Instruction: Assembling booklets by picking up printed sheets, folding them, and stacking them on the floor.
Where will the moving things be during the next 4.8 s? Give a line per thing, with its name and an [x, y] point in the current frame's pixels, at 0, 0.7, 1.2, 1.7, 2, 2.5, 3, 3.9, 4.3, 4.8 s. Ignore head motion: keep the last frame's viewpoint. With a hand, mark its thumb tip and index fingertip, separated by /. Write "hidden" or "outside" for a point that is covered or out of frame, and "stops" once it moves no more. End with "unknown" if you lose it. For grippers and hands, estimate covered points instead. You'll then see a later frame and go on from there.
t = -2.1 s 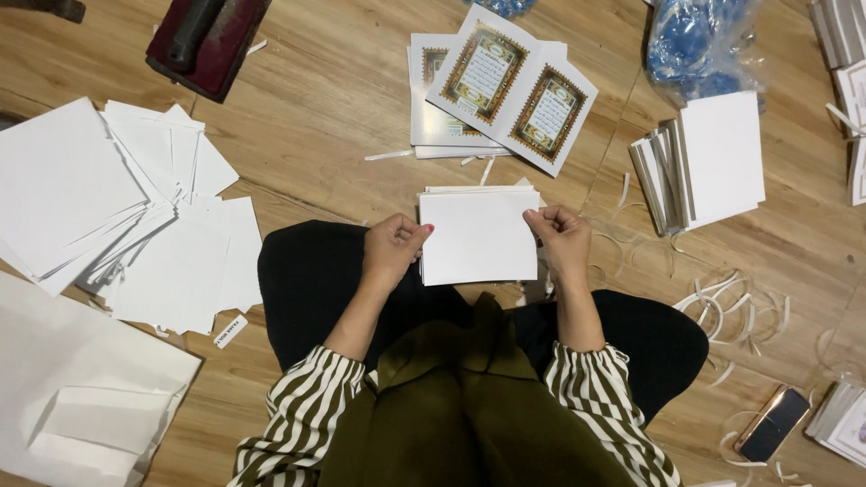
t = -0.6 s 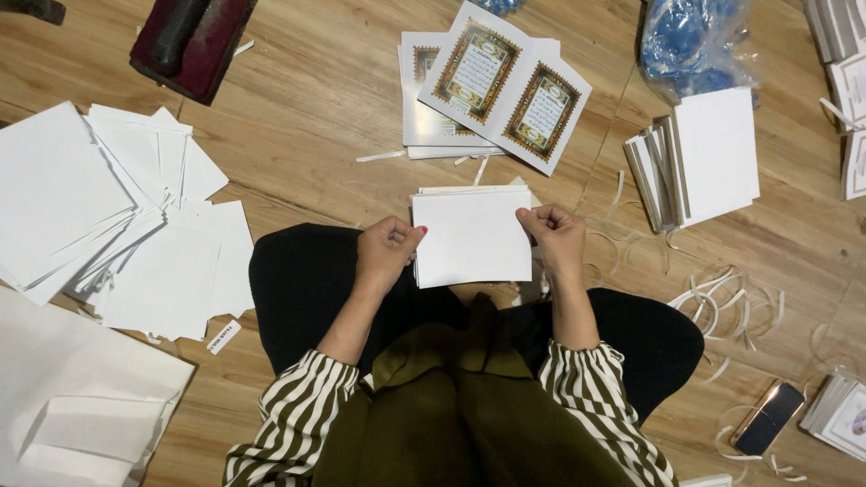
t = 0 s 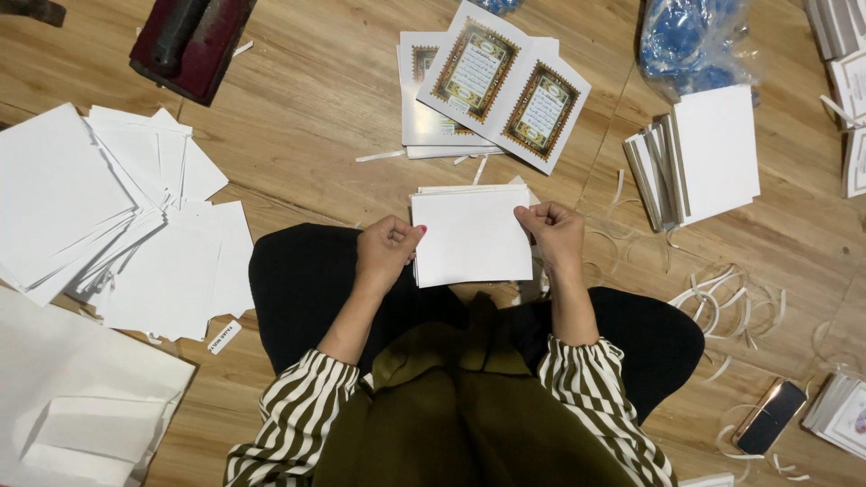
folded white sheet with ornate print inside: [472, 237] [472, 234] [473, 238] [474, 239] [474, 236] [476, 238] [471, 232] [469, 230] [482, 234] [491, 252]
left hand: [419, 229]/[413, 238] [419, 227]/[413, 235] [420, 233]/[414, 236] [423, 234]/[412, 238] [423, 233]/[410, 237] [431, 234]/[412, 208] [468, 244]/[470, 200] [465, 249]/[420, 197] [452, 255]/[401, 211] [466, 277]/[434, 226]
right hand: [515, 211]/[525, 216] [515, 208]/[525, 214] [520, 212]/[530, 216] [520, 214]/[532, 217] [521, 211]/[532, 214] [518, 212]/[545, 201] [475, 229]/[476, 194] [470, 232]/[527, 187] [556, 228]/[571, 215] [533, 265]/[539, 249]

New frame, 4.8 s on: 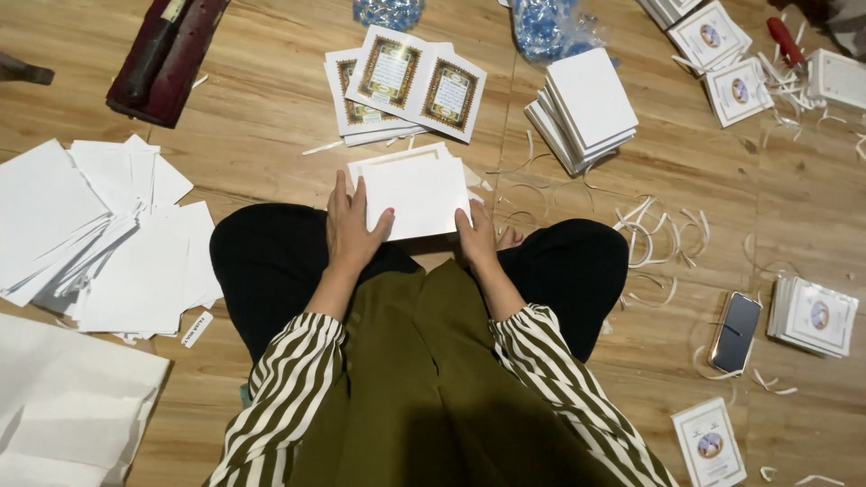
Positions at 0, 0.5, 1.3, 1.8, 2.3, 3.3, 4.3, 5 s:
folded white sheet with ornate print inside: [417, 199] [425, 200] [443, 171] [469, 150] [426, 217] [416, 199] [408, 190] [412, 182]
left hand: [392, 207]/[361, 177] [390, 203]/[371, 181] [383, 194]/[372, 177] [363, 183]/[355, 162] [404, 200]/[410, 191] unknown
right hand: [458, 210]/[464, 202] [467, 206]/[472, 202] [484, 199]/[488, 189] [514, 180]/[518, 168] [478, 181]/[466, 171] [469, 212]/[472, 199] [472, 143]/[442, 143] [474, 187]/[471, 191]

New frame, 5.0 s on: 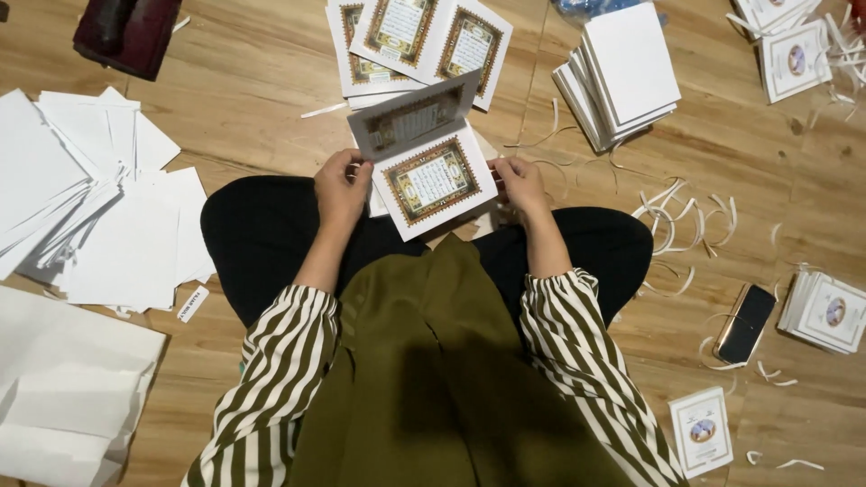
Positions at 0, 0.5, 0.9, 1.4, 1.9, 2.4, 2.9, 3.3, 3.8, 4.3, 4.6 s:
folded white sheet with ornate print inside: [426, 160] [433, 177] [439, 191] [505, 139] [660, 35] [660, 51] stops
left hand: [365, 168]/[367, 162] [377, 184]/[377, 171] [394, 202]/[381, 197] [409, 205]/[407, 194] [372, 180]/[350, 143] [376, 190]/[353, 150] [382, 191]/[359, 157] [381, 191]/[342, 150] [371, 200]/[345, 151] [377, 196]/[344, 151] [370, 201]/[343, 151]
right hand: [494, 163]/[490, 167] [515, 165]/[506, 178] [430, 240]/[434, 235] [543, 173]/[545, 175] [740, 75]/[744, 88] [466, 169]/[477, 150] [471, 188]/[483, 162] [382, 159]/[376, 155] [368, 150]/[370, 153] [374, 149]/[370, 151] [361, 147]/[365, 155]

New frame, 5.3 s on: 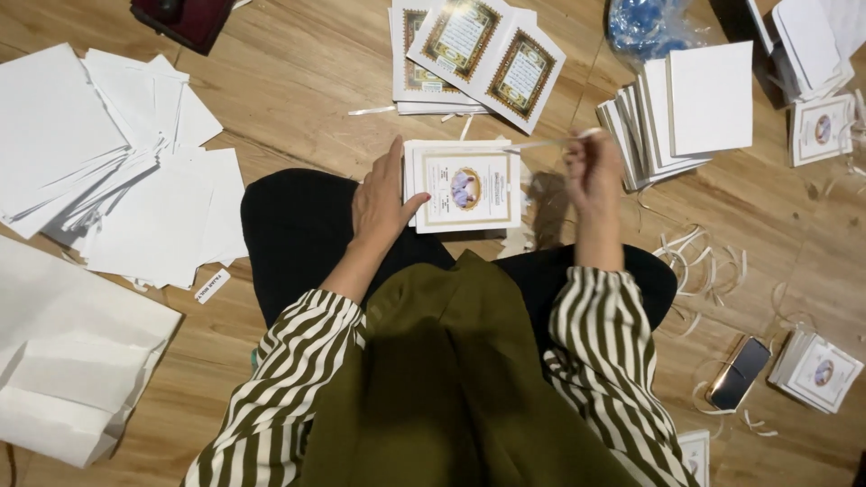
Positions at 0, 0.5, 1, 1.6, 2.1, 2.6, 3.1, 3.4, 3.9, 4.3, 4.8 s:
folded white sheet with ornate print inside: [486, 55] [486, 55] [488, 47] [468, 60] [469, 180] [507, 237] [514, 253] [576, 216] [594, 225] [560, 263] [554, 266]
left hand: [425, 194]/[397, 139] [437, 195]/[418, 152] [435, 194]/[415, 150] [388, 142]/[430, 127] [447, 185]/[450, 182] [504, 231]/[491, 236] [519, 243]/[509, 241] [528, 218]/[510, 185] [558, 261]/[540, 268] [545, 247]/[536, 242] [533, 240]/[533, 231]
right hand: [596, 134]/[593, 137] [608, 179]/[610, 171] [496, 123]/[511, 62] [506, 117]/[494, 99] [527, 266]/[522, 244] [565, 239]/[558, 231] [565, 255]/[562, 253] [615, 251]/[620, 250] [561, 282]/[588, 262] [597, 249]/[599, 237] [601, 246]/[590, 244]

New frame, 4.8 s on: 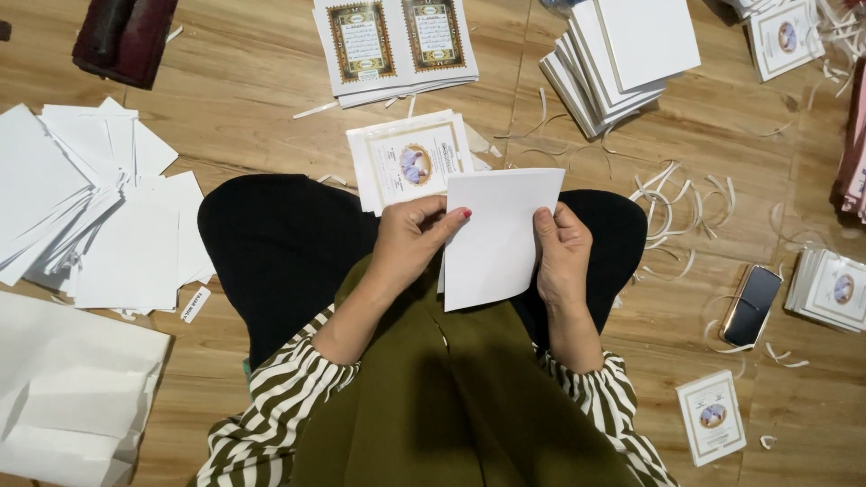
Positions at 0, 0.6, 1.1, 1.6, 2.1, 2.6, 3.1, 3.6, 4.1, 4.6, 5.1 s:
folded white sheet with ornate print inside: [498, 237] [492, 258] [495, 256] [490, 256] [475, 257] [462, 242] [364, 170] [496, 227] [534, 257] [457, 203] [522, 268]
left hand: [463, 213]/[464, 205] [467, 219]/[466, 195] [462, 222]/[460, 202] [463, 216]/[459, 208] [471, 224]/[462, 199] [456, 194]/[450, 195] [309, 134]/[305, 139] [493, 217]/[488, 215] [531, 235]/[526, 234] [427, 179]/[415, 174] [491, 237]/[488, 227]
right hand: [544, 209]/[534, 210] [546, 217]/[528, 235] [554, 220]/[534, 247] [545, 219]/[528, 237] [506, 220]/[501, 229] [502, 223]/[497, 230] [583, 213]/[570, 216] [517, 228]/[521, 226] [594, 264]/[596, 270] [653, 276]/[659, 273] [594, 283]/[598, 271]

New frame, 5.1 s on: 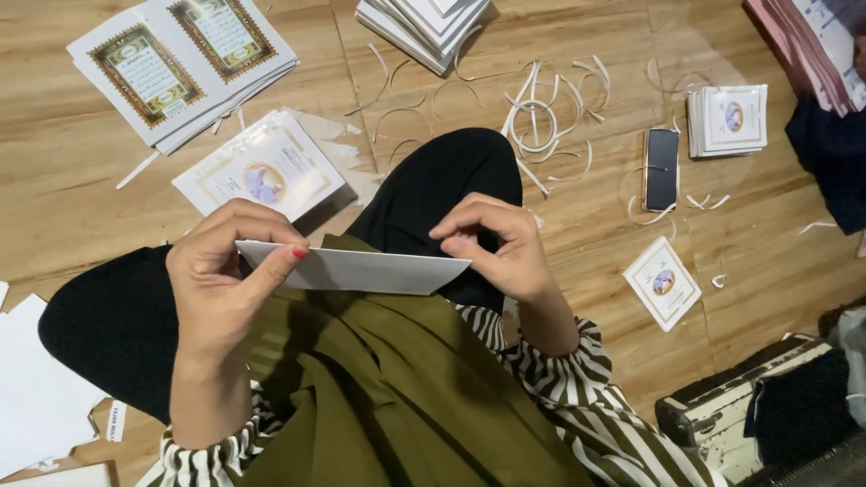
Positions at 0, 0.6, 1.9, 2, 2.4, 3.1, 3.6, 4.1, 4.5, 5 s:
folded white sheet with ornate print inside: [355, 269] [324, 158] [334, 234] [338, 239] [351, 257] [347, 249] [342, 233] [315, 230] [316, 247] [289, 221]
left hand: [305, 253]/[295, 246] [413, 286]/[326, 173] [250, 266]/[225, 201] [254, 260]/[230, 209] [264, 234]/[254, 237] [241, 214]/[240, 226] [244, 207]/[247, 226] [203, 220]/[250, 221] [248, 243]/[250, 244] [228, 235]/[229, 240]
right hand: [447, 246]/[442, 235] [405, 203]/[405, 197] [388, 202]/[380, 180] [390, 198]/[380, 181] [393, 187]/[365, 187] [396, 174]/[360, 177] [396, 177]/[356, 189] [377, 215]/[373, 182] [363, 209]/[356, 189] [320, 173]/[328, 172]

